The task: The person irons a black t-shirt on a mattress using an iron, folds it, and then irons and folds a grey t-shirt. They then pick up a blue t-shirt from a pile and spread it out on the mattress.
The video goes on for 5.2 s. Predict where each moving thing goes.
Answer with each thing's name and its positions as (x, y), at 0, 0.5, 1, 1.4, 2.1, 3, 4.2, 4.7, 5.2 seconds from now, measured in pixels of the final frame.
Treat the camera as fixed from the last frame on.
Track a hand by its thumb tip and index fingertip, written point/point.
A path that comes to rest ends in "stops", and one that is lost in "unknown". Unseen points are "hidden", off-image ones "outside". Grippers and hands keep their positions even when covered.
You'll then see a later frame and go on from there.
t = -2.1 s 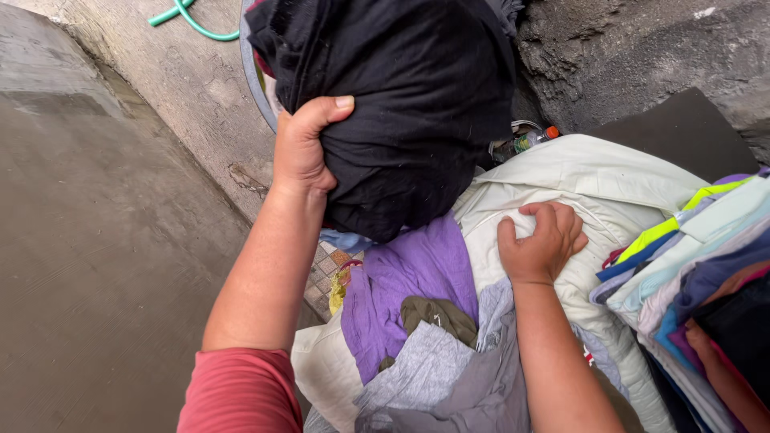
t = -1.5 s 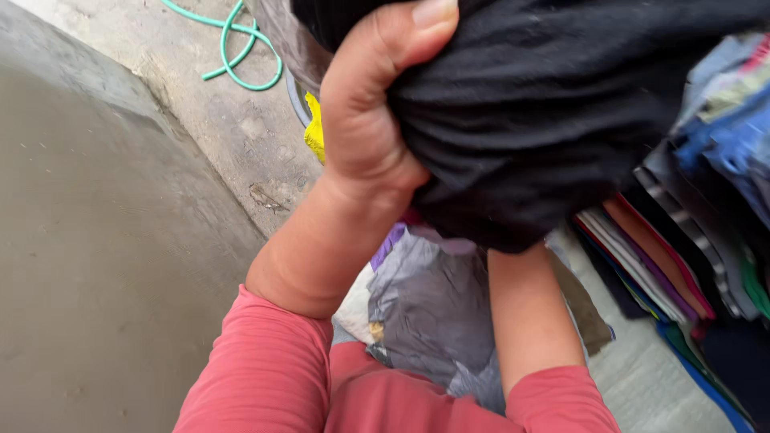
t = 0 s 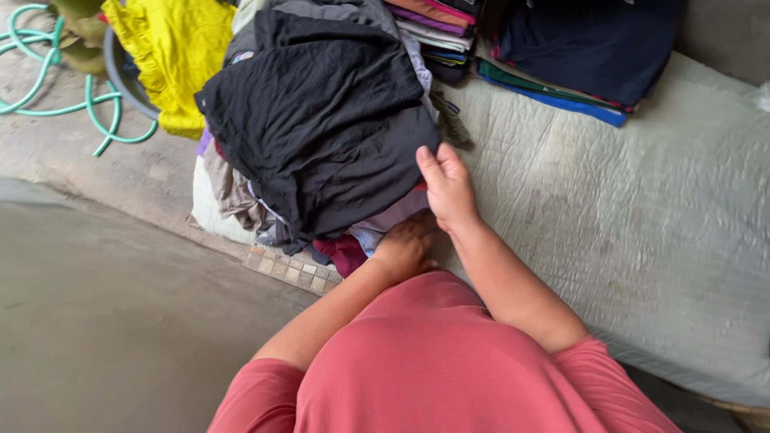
bundle of clothes with black top layer: (322, 126) (329, 98) hidden hidden hidden hidden hidden hidden hidden
black printed t-shirt: hidden (620, 275) (610, 290) (630, 230) (621, 230) (760, 340) (700, 327) outside (701, 214)
left hand: (439, 267)/(441, 239) (428, 216)/(427, 186) (577, 303)/(566, 269) (553, 231)/(546, 235) (636, 299)/(622, 290) outside/(765, 341) (597, 287)/(607, 270) outside (617, 269)/(616, 279)
right hand: (429, 156)/(424, 156) outside (697, 321)/(701, 324) outside outside outside outside unknown

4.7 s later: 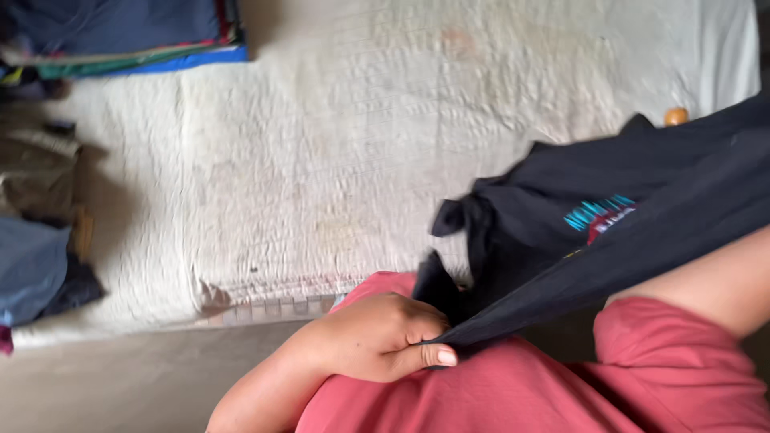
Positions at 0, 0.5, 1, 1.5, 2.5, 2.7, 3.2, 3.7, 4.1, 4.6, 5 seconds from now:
black printed t-shirt: (590, 223) (380, 115) (382, 123) (404, 155) (400, 138) (403, 148) (393, 146) (393, 146) (394, 142) (399, 153) (395, 149)
iron with wooden handle: (674, 119) (674, 119) (674, 119) (674, 119) (674, 119) (674, 119) (674, 119) (635, 158) (447, 193) (310, 193) (535, 192)
left hand: (447, 365)/(425, 361) (267, 222)/(281, 230) (290, 247)/(284, 249) (287, 293)/(280, 296) (235, 59)/(229, 47) unknown

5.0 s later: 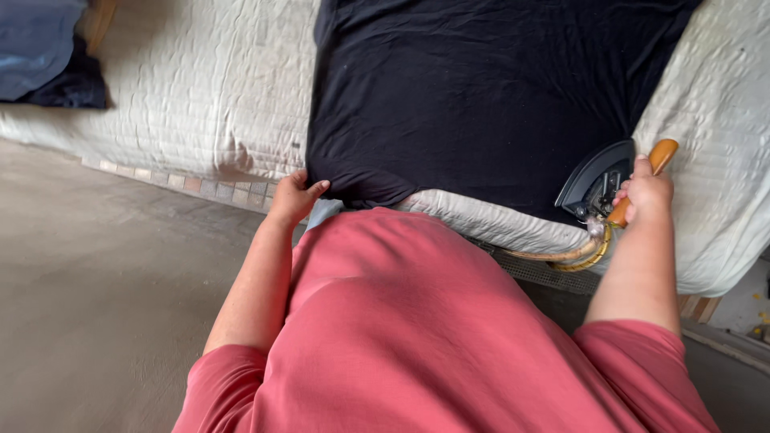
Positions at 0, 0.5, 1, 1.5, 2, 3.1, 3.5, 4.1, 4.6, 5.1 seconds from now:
black printed t-shirt: (481, 84) (478, 85) (481, 76) (481, 76) (481, 76) (481, 76) (481, 76) (492, 92) (513, 48) (502, 48)
iron with wooden handle: (611, 186) (392, 106) (616, 123) (665, 6) outside (347, 45) (627, 169) (664, 198) stops
left hand: (329, 186)/(318, 185) (305, 188)/(298, 189) (409, 33)/outside (396, 20)/outside (376, 134)/(348, 98) (329, 165)/(290, 143) (324, 188)/(305, 185) (324, 236)/(318, 236) outside (339, 50)/(332, 44)
right hand: (629, 150)/(619, 175) (384, 100)/(402, 94) (633, 106)/(630, 132) outside outside (341, 77)/(347, 17) (635, 165)/(660, 161) (601, 220)/(614, 231) (656, 135)/(648, 144) (605, 173)/(629, 177)

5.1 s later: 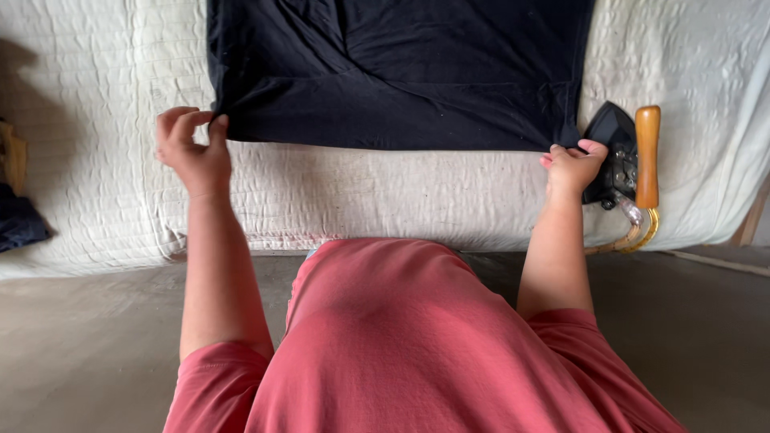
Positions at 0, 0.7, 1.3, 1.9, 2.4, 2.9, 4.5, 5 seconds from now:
black printed t-shirt: (397, 60) (387, 106) (385, 97) (395, 104) (395, 104) (396, 87) hidden (371, 106)
iron with wooden handle: (623, 159) (623, 159) (623, 159) (623, 159) (604, 155) (244, 138) (609, 140) (622, 142)
left hand: (225, 122)/(212, 122) (280, 187)/(238, 150) (151, 93)/(236, 123) (316, 155)/(274, 112) (237, 178)/(178, 175) (212, 191)/(184, 194) unknown
right hand: (555, 146)/(583, 144) (507, 175)/(540, 156) (317, 118)/(318, 118) (424, 147)/(437, 113) (613, 139)/(625, 148) (223, 138)/(250, 128) (608, 104)/(644, 88) (565, 63)/(556, 45)

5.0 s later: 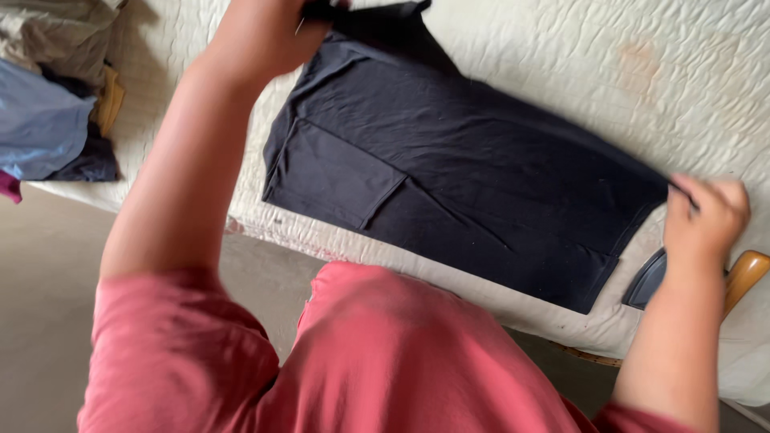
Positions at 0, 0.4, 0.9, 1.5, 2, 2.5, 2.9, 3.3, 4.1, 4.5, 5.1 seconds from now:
black printed t-shirt: (463, 168) (446, 195) (446, 195) (446, 195) (428, 185) (443, 189) (441, 177) (435, 185) stops
iron with wooden handle: (698, 286) (698, 286) (656, 272) (345, 123) (602, 248) (609, 251) (511, 201) (319, 137) (457, 170) (676, 281) (685, 283)
left hand: (292, 72)/(335, 59) (359, 177)/(351, 134) (318, 89)/(314, 81) (225, 165)/(234, 181) (283, 232)/(291, 220) (328, 146)/(299, 111) (291, 132)/(291, 121) (249, 136)/(241, 125) (226, 190)/(214, 180) (417, 190)/(396, 139) (365, 190)/(341, 143)
right hand: (676, 198)/(675, 178) (594, 267)/(622, 248) (674, 255)/(679, 273) (322, 117)/(343, 109) (603, 256)/(645, 255) (623, 237)/(664, 248) (516, 193)/(541, 183) (304, 130)/(331, 131) (447, 183)/(495, 142) (708, 284)/(728, 290) (593, 253)/(586, 248)

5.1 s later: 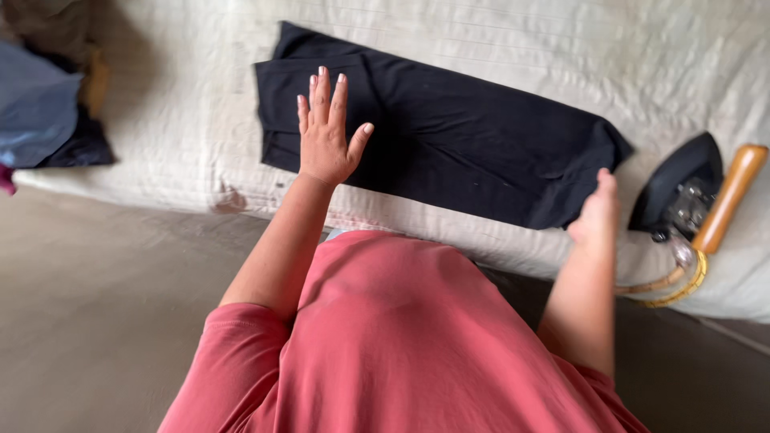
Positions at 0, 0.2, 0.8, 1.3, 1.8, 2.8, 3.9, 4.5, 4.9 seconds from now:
black printed t-shirt: (433, 132) (413, 125) (359, 112) (409, 129) (490, 150) (486, 116) (486, 116) (486, 116) (515, 93)
iron with wooden handle: (695, 195) (695, 195) (695, 195) (695, 195) (695, 195) (417, 86) (403, 137) (667, 171) (703, 186)
left hand: (369, 132)/(340, 87) (295, 121)/(276, 89) (271, 110)/(249, 99) (293, 61)/(346, 52) (309, 69)/(384, 99) (365, 146)/(356, 141) (287, 239)/(283, 241) (425, 68)/(455, 19) (422, 46)/(444, 36)
right hand: (602, 173)/(593, 173) (498, 148)/(517, 123) (426, 126)/(448, 126) (489, 231)/(440, 228) (587, 170)/(592, 133) (407, 69)/(430, 73) (399, 163)/(403, 113) (669, 154)/(725, 135) (632, 124)/(625, 104)

